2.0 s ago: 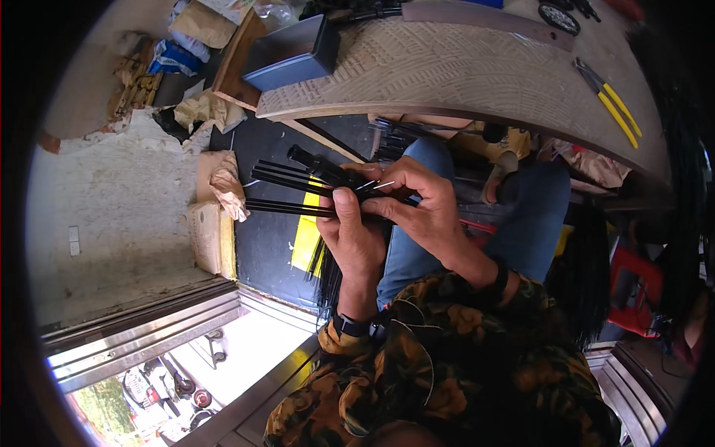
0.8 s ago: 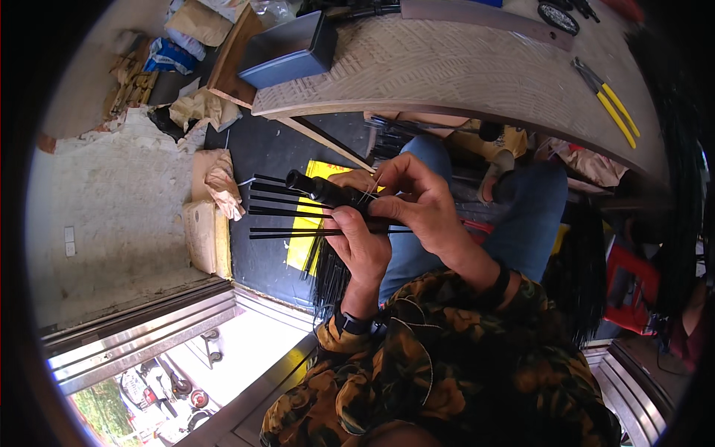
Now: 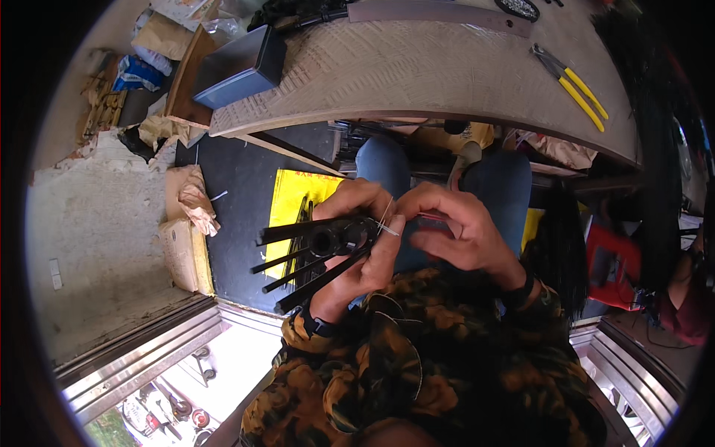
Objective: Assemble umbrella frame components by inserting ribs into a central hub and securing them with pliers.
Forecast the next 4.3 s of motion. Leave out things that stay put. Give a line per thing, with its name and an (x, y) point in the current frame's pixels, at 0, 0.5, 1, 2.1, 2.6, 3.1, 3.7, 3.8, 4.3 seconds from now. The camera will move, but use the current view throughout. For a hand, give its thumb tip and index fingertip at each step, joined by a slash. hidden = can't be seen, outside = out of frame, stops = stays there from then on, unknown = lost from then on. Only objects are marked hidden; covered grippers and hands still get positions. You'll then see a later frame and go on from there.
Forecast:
black umbrella rib assembly with runner hub: (338, 242) (389, 218) (395, 225) (399, 209) (396, 204) (404, 193) (384, 243) (369, 228) (382, 236)
yellow-handled pliers: (566, 83) (559, 75) (580, 95) (482, 219) (490, 211) (475, 205) (485, 262) (477, 233) (478, 251)
left hand: (391, 219)/(373, 194) (428, 220)/(416, 207) (435, 226)/(420, 221) (426, 216)/(412, 205) (421, 216)/(411, 202) (417, 216)/(412, 193) (417, 285)/(439, 230) (423, 274)/(426, 214) (426, 281)/(437, 212)
right hand: (414, 240)/(407, 215) (564, 89)/(582, 89) (569, 134)/(563, 123) (506, 195)/(512, 208) (511, 172)/(519, 187) (498, 173)/(510, 185) (525, 310)/(485, 264) (519, 300)/(490, 255) (508, 274)/(498, 217)

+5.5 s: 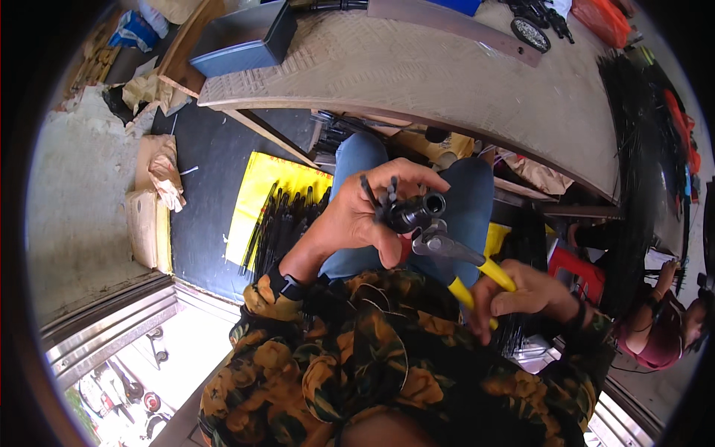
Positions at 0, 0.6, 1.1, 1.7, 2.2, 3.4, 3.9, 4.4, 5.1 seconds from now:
black umbrella rib assembly with runner hub: (402, 212) (319, 197) (326, 196) (290, 210) (309, 212) (324, 210) (319, 196) (325, 187) (345, 160)
yellow-handled pliers: (460, 264) (431, 186) (432, 195) (404, 186) (423, 210) (425, 211) (416, 209) (408, 213) (393, 228)
left hand: (395, 277)/(442, 188) (366, 210)/(353, 135) (362, 200)/(357, 141) (350, 208)/(325, 165) (365, 213)/(339, 168) (379, 239)/(371, 184) (322, 207)/(379, 184) (312, 204)/(375, 172) (311, 155)/(378, 172)
right hand: (493, 313)/(483, 323) (462, 184)/(457, 155) (454, 193)/(448, 161) (428, 201)/(424, 166) (440, 207)/(440, 180) (463, 220)/(456, 194) (447, 209)/(438, 188) (423, 221)/(422, 199) (431, 246)/(416, 291)

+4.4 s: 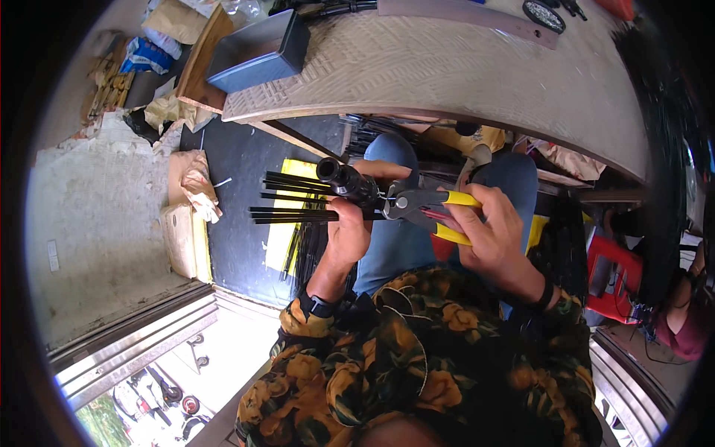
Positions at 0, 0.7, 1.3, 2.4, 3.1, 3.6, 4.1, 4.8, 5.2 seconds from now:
black umbrella rib assembly with runner hub: (349, 192) (366, 163) (349, 185) (349, 185) (343, 206) (379, 200) (338, 165) (370, 176) (364, 173)
yellow-handled pliers: (438, 210) (423, 227) (446, 202) (486, 166) (450, 205) (463, 244) (647, 120) outside (525, 2)
left hand: (335, 212)/(400, 171) (329, 162)/(403, 171) (319, 200)/(395, 180) (331, 202)/(399, 162) (330, 228)/(397, 181) (356, 221)/(424, 192) (299, 165)/(370, 160) (351, 162)/(383, 173) (350, 161)/(377, 169)
right hand: (454, 217)/(451, 194) (463, 243)/(451, 290) (474, 231)/(472, 218) (514, 182)/(502, 154) (474, 208)/(472, 193) (492, 306)/(463, 299) (622, 141)/(606, 114) (536, 17)/(541, 15) (536, 18)/(537, 16)

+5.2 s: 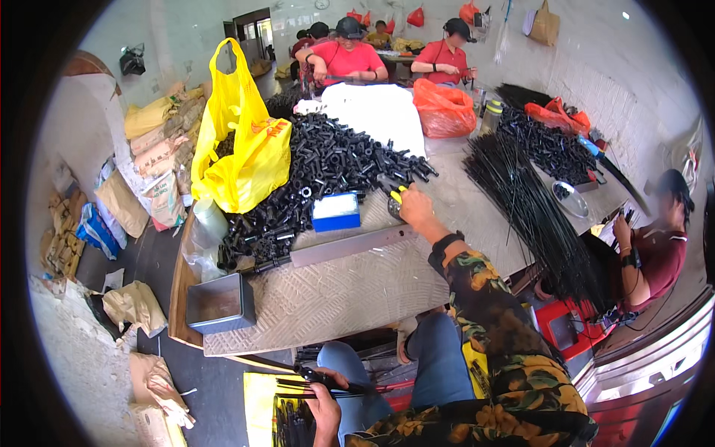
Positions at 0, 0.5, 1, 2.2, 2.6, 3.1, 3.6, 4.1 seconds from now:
black umbrella rib assembly with runner hub: (324, 383) (322, 385) (322, 384) (333, 390) (337, 387) (338, 389) (336, 394) (306, 391)
yellow-handled pliers: (394, 193) (395, 191) (394, 190) (356, 360) (339, 375) (363, 365) (354, 371) (339, 380)
left hand: (313, 379)/(332, 378) (311, 381)/(331, 378) (311, 380)/(329, 375) (338, 400)/(359, 378) (342, 394)/(354, 372) (334, 399)/(359, 381) (331, 404)/(356, 380) (306, 397)/(341, 377)
right hand: (405, 204)/(406, 200) (404, 205)/(404, 201) (403, 202)/(404, 200) (361, 375)/(360, 369) (362, 374)/(366, 370) (362, 389)/(359, 381) (357, 393)/(355, 387) (365, 376)/(360, 371)

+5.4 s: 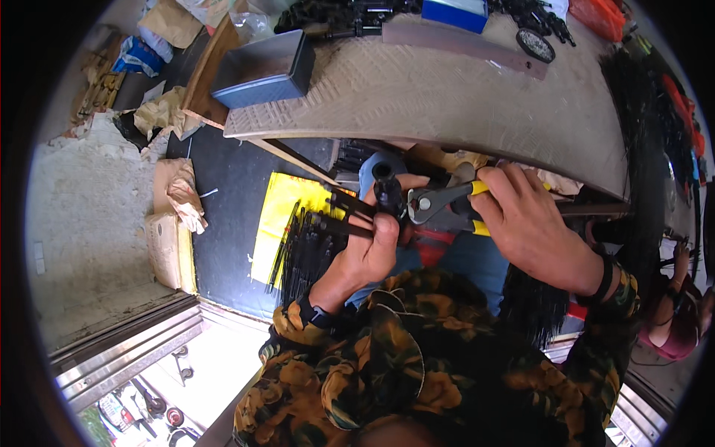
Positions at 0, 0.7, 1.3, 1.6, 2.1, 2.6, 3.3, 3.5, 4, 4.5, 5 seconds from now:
black umbrella rib assembly with runner hub: (374, 205) (383, 222) (337, 192) (358, 203) (446, 190) (458, 201) (364, 192) (366, 150) (341, 144) (444, 135) (508, 166)
yellow-handled pliers: (458, 203) (487, 229) (512, 104) (528, 109) stops
short round black notch hub: hidden hidden hidden hidden hidden hidden hidden hidden outside (467, 97) (526, 127)
left hand: (384, 222)/(415, 180) (373, 236)/(409, 247) (347, 203)/(360, 169) (215, 191)/(247, 164) (443, 209)/(448, 167) (456, 196)/(460, 157) (365, 210)/(386, 182) (355, 157)/(371, 139) (355, 147)/(362, 120) (471, 137)/(463, 113) (515, 157)/(514, 130)
right hand: (489, 215)/(490, 197) (512, 251)/(506, 233) (506, 140)/(516, 116) (447, 247)/(439, 211) (406, 216)/(407, 219) (453, 191)/(462, 165) (416, 163)/(405, 152) (371, 10)/(374, 10) outside (472, 113)/(474, 86) (525, 137)/(537, 121)

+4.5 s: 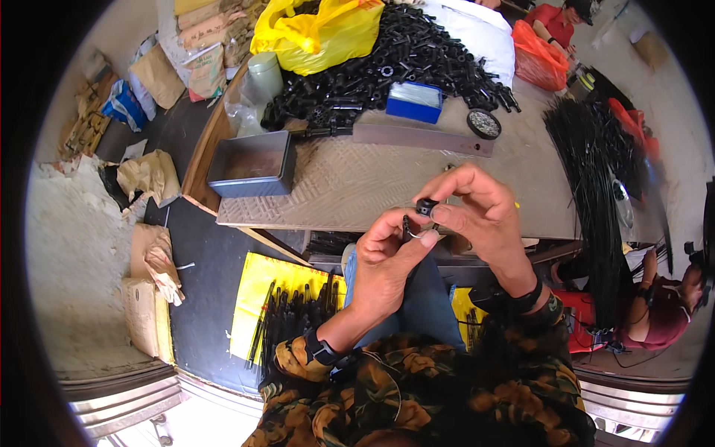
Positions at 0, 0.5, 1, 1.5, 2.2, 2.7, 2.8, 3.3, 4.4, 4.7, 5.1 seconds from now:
black umbrella rib assembly with runner hub: (411, 237) (461, 251) (455, 257) (423, 280) (415, 285) (393, 290) (398, 289) (362, 282) (406, 299) (400, 300) (395, 299)
yellow-handled pliers: (516, 206) (516, 206) (516, 206) (516, 206) (516, 206) (516, 206) (516, 206) (516, 206) (476, 188) (492, 192) (475, 266)
short round black notch hub: (427, 208) (473, 218) (464, 222) (416, 251) (400, 279) (378, 285) (384, 280) (353, 271) (399, 290) (392, 291) (389, 290)
left hand: (431, 236)/(424, 219) (466, 243)/(464, 221) (463, 240)/(459, 214) (413, 265)/(412, 245) (395, 293)/(400, 276) (375, 298)/(381, 283) (376, 288)/(379, 274) (360, 279)/(357, 254) (385, 313)/(414, 283) (390, 307)/(409, 293) (385, 305)/(404, 290)
right hand: (431, 221)/(431, 198) (473, 225)/(481, 212) (464, 238)/(474, 215) (415, 279)/(424, 263) (399, 307)/(414, 285) (391, 300)/(399, 276) (388, 295)/(403, 274) (360, 284)/(368, 263) (480, 196)/(493, 189) (484, 200)/(486, 205) (471, 241)/(462, 227)

